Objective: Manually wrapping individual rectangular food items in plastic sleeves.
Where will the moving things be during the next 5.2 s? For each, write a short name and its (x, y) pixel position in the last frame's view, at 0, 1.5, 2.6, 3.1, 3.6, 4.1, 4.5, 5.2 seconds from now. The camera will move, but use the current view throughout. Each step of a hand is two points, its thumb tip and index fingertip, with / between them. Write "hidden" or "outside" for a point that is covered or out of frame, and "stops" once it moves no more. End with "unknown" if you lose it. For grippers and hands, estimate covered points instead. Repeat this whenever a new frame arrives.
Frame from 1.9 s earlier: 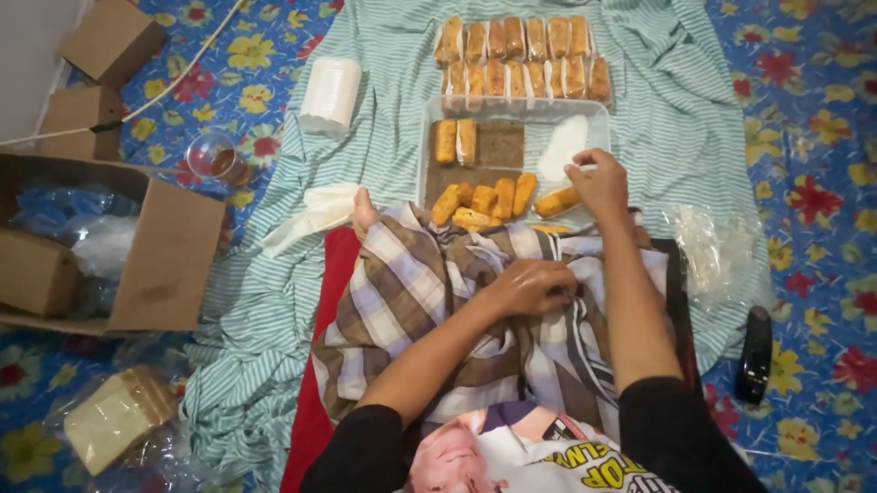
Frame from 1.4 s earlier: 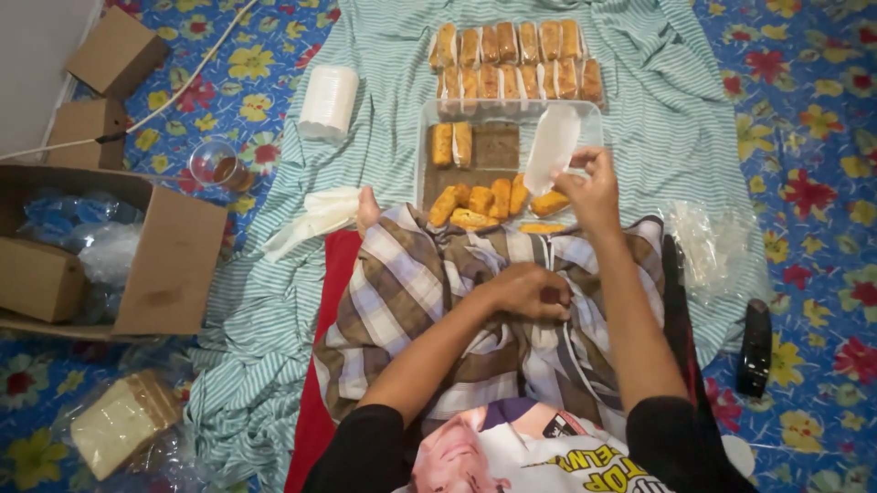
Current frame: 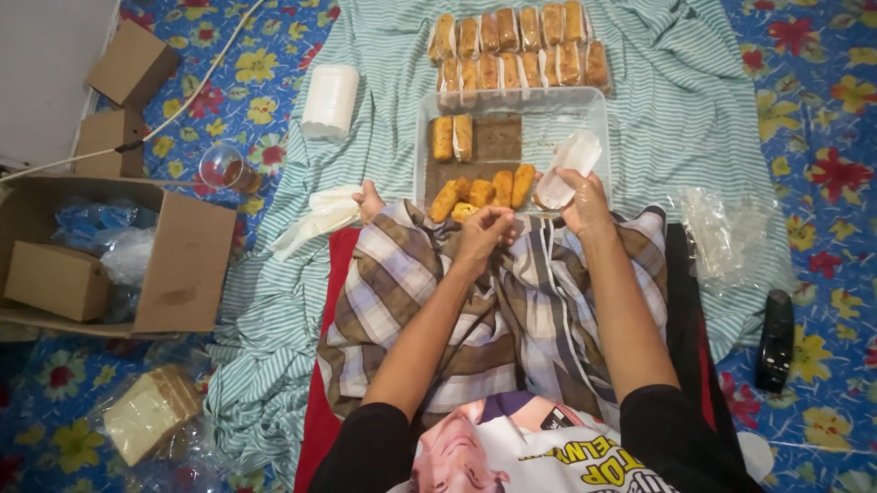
white paper liner: (569, 168) (574, 169) (573, 174) (570, 186) (566, 189) (518, 199) (489, 180) (498, 197)
left hand: (513, 215)/(510, 211) (513, 218)/(513, 213) (512, 214)/(507, 205) (457, 188)/(458, 182) (456, 201)/(454, 195) (498, 204)/(497, 190) (478, 194)/(476, 182) (488, 204)/(482, 189)
right hand: (556, 168)/(563, 155) (576, 152)/(575, 153) (590, 151)/(567, 157) (586, 171)/(563, 168) (584, 172)/(562, 169) (533, 178)/(516, 179) (547, 187)/(544, 166) (585, 219)/(559, 184)

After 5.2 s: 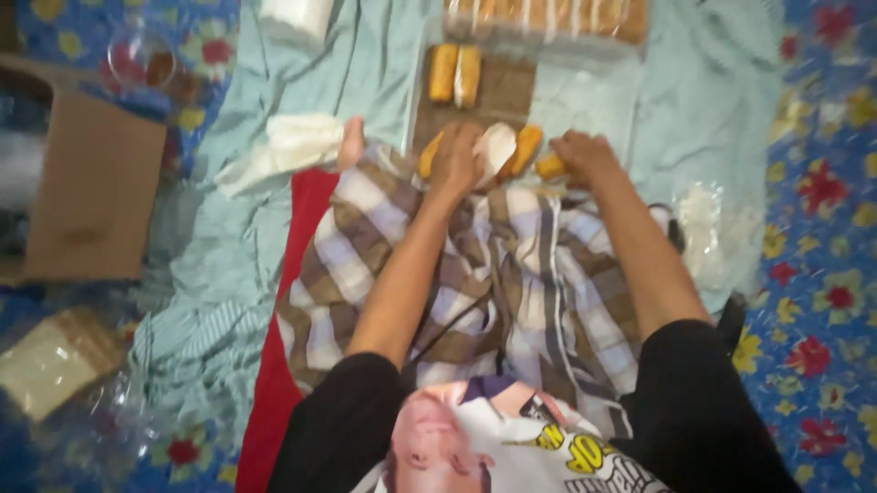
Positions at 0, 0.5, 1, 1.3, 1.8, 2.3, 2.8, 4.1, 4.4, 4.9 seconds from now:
clear plastic sleeve: hidden hidden hidden hidden hidden hidden (742, 243) (745, 239) (757, 241) (783, 247)
pile of clear plastic sleeves: (710, 230) (710, 230) (710, 230) (710, 230) (710, 230) (710, 230) (734, 249) (733, 248) (751, 250) (750, 269)
left hand: (483, 154)/(479, 136) (488, 151)/(480, 150) (488, 143)/(488, 133) (487, 151)/(490, 142) (486, 164)/(486, 161) (488, 165)/(489, 161) stops
right hand: (571, 185)/(554, 141) (674, 174)/(687, 153) (792, 243)/(814, 232) (763, 238)/(788, 232) (728, 262)/(763, 257) (730, 260)/(757, 256) (748, 262)/(763, 269) (762, 267)/(760, 261) (782, 266)/(786, 258) (828, 262)/(832, 264)

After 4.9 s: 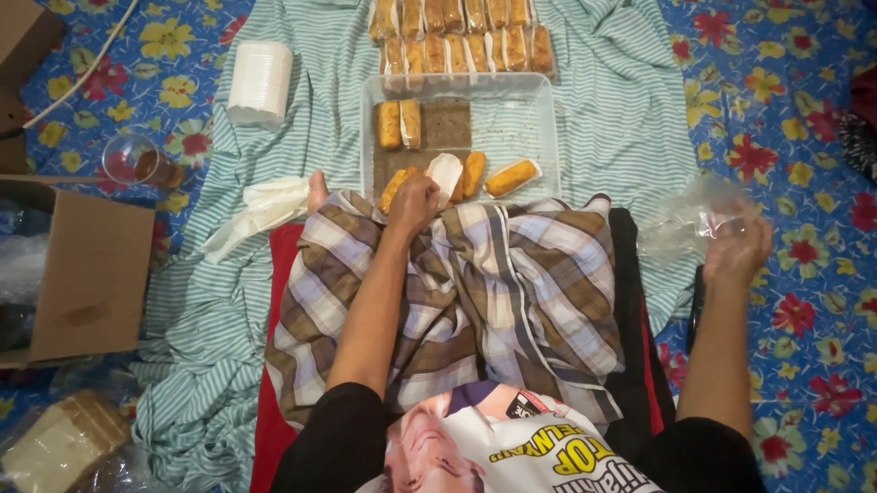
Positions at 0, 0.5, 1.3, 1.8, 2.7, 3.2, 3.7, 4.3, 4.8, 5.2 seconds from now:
clear plastic sleeve: (706, 212) (661, 160) (445, 133) (441, 140) (474, 186) (455, 189) (456, 174) (456, 180) (429, 174) (425, 184)
clear plastic sleeve: hidden hidden hidden hidden hidden hidden hidden (412, 186) (610, 194) (648, 290)
left hand: (435, 196)/(434, 192) (437, 189)/(436, 181) (440, 178)/(421, 149) (416, 178)/(402, 160) (436, 173)/(424, 187) (444, 177)/(433, 192) (458, 184)/(453, 175) (456, 183)/(449, 184) (413, 183)/(403, 167) (415, 190)/(391, 162)
right hand: (746, 217)/(751, 218) (691, 163)/(691, 165) (509, 160)/(507, 164) (580, 158)/(579, 159) (629, 201)/(637, 185) (447, 222)/(446, 204) (470, 193)/(474, 191) (477, 177)/(477, 180) (721, 193)/(729, 194) (774, 318)/(793, 314)

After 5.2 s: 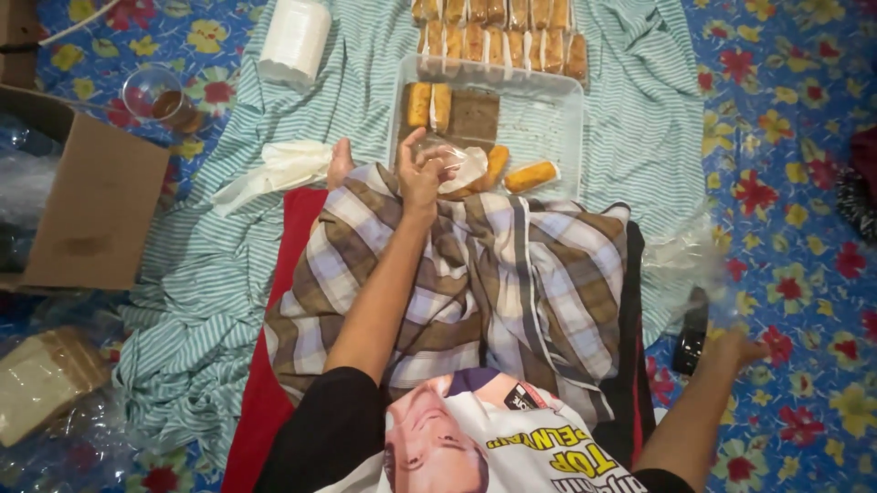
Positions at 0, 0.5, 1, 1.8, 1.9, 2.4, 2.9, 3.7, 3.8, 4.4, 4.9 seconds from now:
clear plastic sleeve: (452, 157) (478, 160) (495, 161) (520, 171) (520, 173) (511, 173) (526, 172) (509, 187) (506, 186) (485, 197) (482, 200)
left hand: (442, 162)/(421, 131) (459, 159)/(453, 135) (476, 169)/(472, 146) (489, 182)/(482, 147) (489, 179)/(482, 148) (487, 173)/(481, 151) (488, 172)/(479, 146) (494, 183)/(489, 157) (492, 176)/(487, 154) (489, 180)/(480, 160) (484, 185)/(474, 166)
right hand: (749, 334)/(766, 331) (624, 206)/(625, 195) (496, 180)/(496, 166) (577, 152)/(565, 132) (579, 153)/(566, 133) (543, 159)/(536, 139) (490, 201)/(516, 149) (534, 159)/(528, 157) (517, 170)/(514, 170) (480, 211)/(485, 209) (479, 208)/(483, 190)

